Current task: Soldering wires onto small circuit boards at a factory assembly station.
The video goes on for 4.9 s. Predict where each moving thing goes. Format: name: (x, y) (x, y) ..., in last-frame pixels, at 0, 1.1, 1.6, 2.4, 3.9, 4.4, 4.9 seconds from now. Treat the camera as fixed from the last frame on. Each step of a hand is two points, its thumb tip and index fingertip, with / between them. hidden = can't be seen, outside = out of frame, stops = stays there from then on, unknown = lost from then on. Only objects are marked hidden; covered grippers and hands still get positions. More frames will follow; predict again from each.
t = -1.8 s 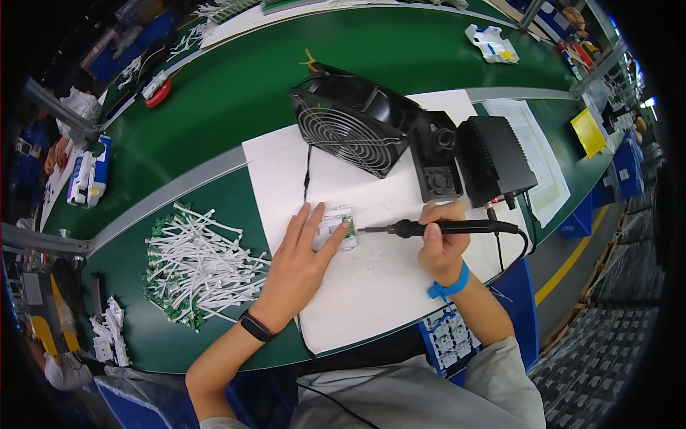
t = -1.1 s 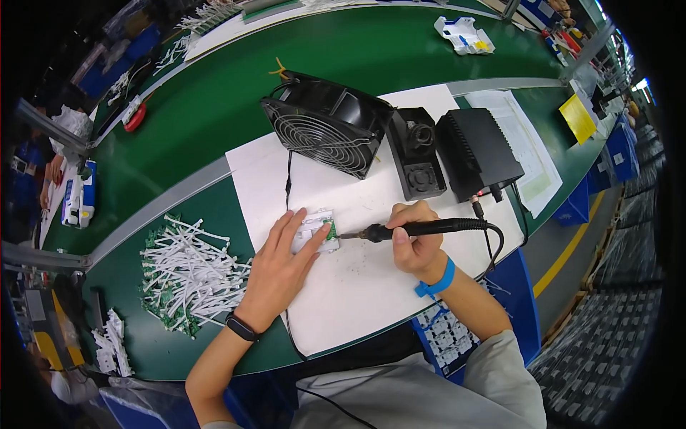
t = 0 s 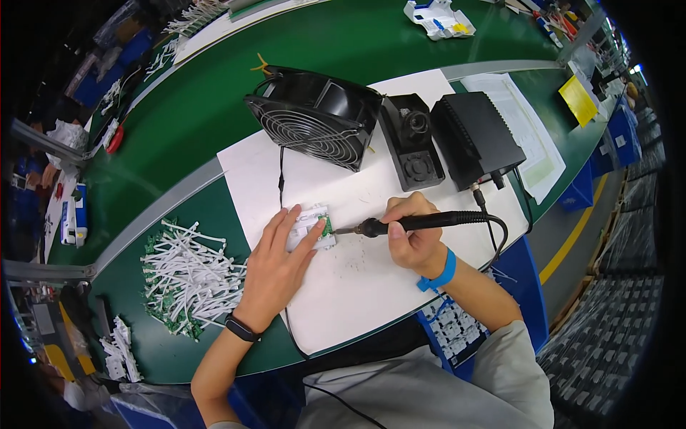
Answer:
black soldering iron: (407, 223) (460, 244) (423, 238) (362, 262) (383, 244) (374, 247) (378, 242)
white plastic housing with wired circuit board: (314, 227) (328, 245) (329, 253) (319, 246) stops
left hand: (309, 254)/(322, 223) (315, 267)/(324, 234) (331, 278)/(326, 248) (346, 268)/(330, 245) stops
right hand: (382, 223)/(389, 219) (391, 210)/(400, 203) (399, 203)/(413, 206) (372, 228)/(392, 229) (408, 218)/(418, 218) (399, 222)/(411, 222) (402, 217)/(415, 220)

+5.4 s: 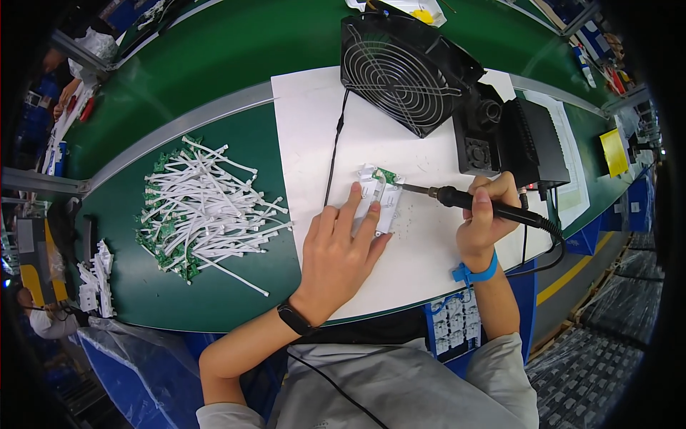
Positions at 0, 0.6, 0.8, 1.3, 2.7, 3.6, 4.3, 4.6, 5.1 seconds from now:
black soldering iron: (475, 202) (560, 179) (531, 130) (503, 111) stops
white plastic housing with wired circuit board: (377, 199) (376, 201) (367, 208) (340, 227) (60, 156) stops
white plastic housing: hidden hidden hidden hidden (102, 258) (86, 227) (141, 246) (182, 261) (179, 263)
small green circuit board with white wire: hidden hidden hidden hidden hidden (145, 171) (181, 203) (205, 242) (224, 255)
left hand: (378, 237)/(374, 207) (378, 237)/(375, 208) (383, 235)/(377, 204) (386, 232)/(381, 201) (121, 261)/(105, 241) (87, 241)/(82, 228) (127, 240)/(122, 233) (160, 258)/(161, 255) (161, 258)/(157, 261)
right hand: (478, 186)/(479, 201) (574, 172)/(564, 178) (530, 122)/(530, 131) (497, 115)/(508, 105) (276, 262)/(265, 255) (142, 171)/(138, 159) (174, 189)/(182, 184) (200, 225)/(204, 229) (216, 234)/(220, 242)

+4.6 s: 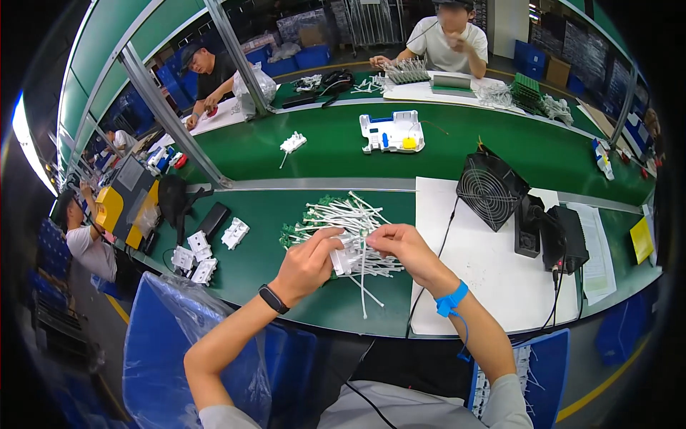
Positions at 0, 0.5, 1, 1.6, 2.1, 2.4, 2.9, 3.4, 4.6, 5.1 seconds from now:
black soldering iron: (543, 218) (543, 218) (543, 218) (543, 218) (543, 218) (543, 218) (544, 219) (542, 224) (563, 252) (526, 274)
white plastic housing: (347, 255) (345, 255) (346, 260) (370, 276) (401, 240) (435, 232) (452, 264) (470, 264) (475, 265) (465, 264)
small green circuit board with white wire: (364, 252) (367, 268) (379, 282) (395, 294) (416, 234) (441, 224) (461, 256) (479, 257) (483, 263) (473, 264)
left hand: (326, 249)/(337, 244) (327, 249)/(334, 245) (335, 257)/(336, 251) (377, 274)/(379, 253) (406, 225)/(402, 220) (440, 229)/(435, 222) (459, 260)/(460, 241) (476, 261)/(479, 241) (469, 278)/(475, 248) (455, 283)/(470, 266)
right hand: (368, 240)/(366, 245) (369, 252)/(368, 259) (370, 255)/(363, 258) (390, 264)/(384, 259) (428, 257)/(425, 243) (444, 266)/(446, 250) (537, 219)/(542, 214) (537, 222)/(539, 217) (561, 248)/(564, 246) (527, 270)/(527, 268)

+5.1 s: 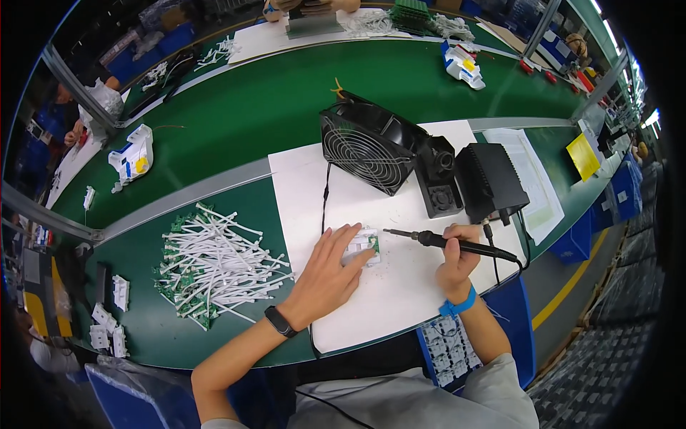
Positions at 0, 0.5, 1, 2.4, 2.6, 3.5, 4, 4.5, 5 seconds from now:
right hand: (448, 238)/(447, 233) (444, 239)/(444, 238) (443, 237)/(443, 236) (444, 238)/(445, 236) (446, 238)/(447, 236) (451, 238)/(450, 237) (443, 242)/(444, 241) (426, 251)/(431, 250) (421, 252)/(428, 250)

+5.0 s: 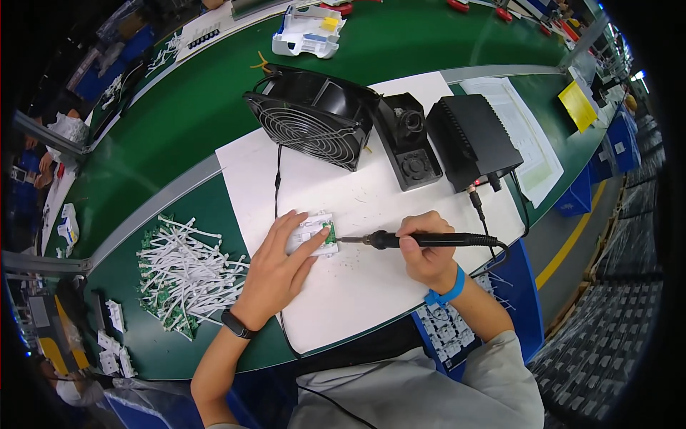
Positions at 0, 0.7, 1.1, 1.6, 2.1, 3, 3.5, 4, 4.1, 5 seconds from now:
black soldering iron: (407, 239) (407, 239) (407, 239) (408, 237) (419, 220) (405, 229) (401, 228) (396, 239) (397, 239) (418, 235)
white plastic housing: (315, 235) (315, 233) (316, 233) (316, 233) (326, 238) (333, 235) stops
small green circuit board with white wire: (328, 233) (328, 232) (329, 232) (329, 232) (332, 221) (335, 216) stops
right hand: (391, 237)/(401, 233) (392, 237)/(401, 233) (394, 237)/(401, 232) (398, 232)/(405, 228) (414, 216)/(416, 214) (401, 226)/(405, 221) (390, 230)/(399, 222) (381, 243)/(397, 230) (381, 243)/(397, 229) (416, 232)/(419, 225)

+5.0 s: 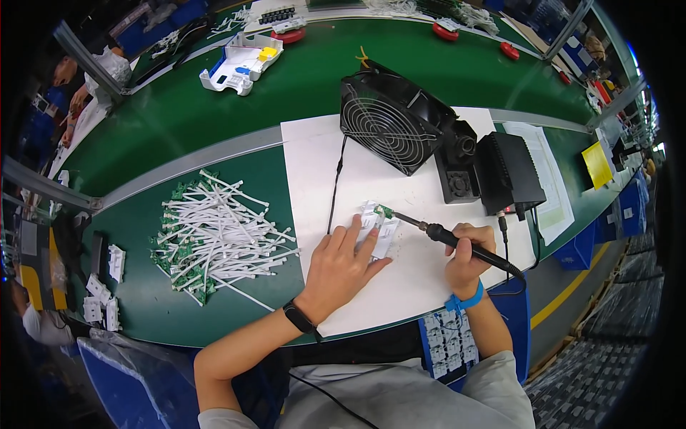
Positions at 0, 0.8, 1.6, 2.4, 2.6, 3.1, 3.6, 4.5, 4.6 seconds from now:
black soldering iron: (457, 241) (454, 243) (453, 244) (524, 186) (496, 155) (480, 146) (476, 151) stops
white plastic housing: (377, 230) hidden (376, 229) (376, 231) (375, 233) (374, 237) (244, 148) (167, 104) (167, 104)
small green circuit board with white wire: (382, 212) hidden (382, 213) (382, 214) (381, 216) (380, 221) (274, 166) (153, 107) (153, 107)
right hand: (456, 239)/(456, 234) (450, 234)/(453, 238) (448, 235)/(453, 239) (527, 178)/(522, 185) (489, 148)/(489, 153) (473, 140)/(471, 137) (443, 226)/(440, 217) (245, 251)/(231, 207) (211, 217)/(205, 181)

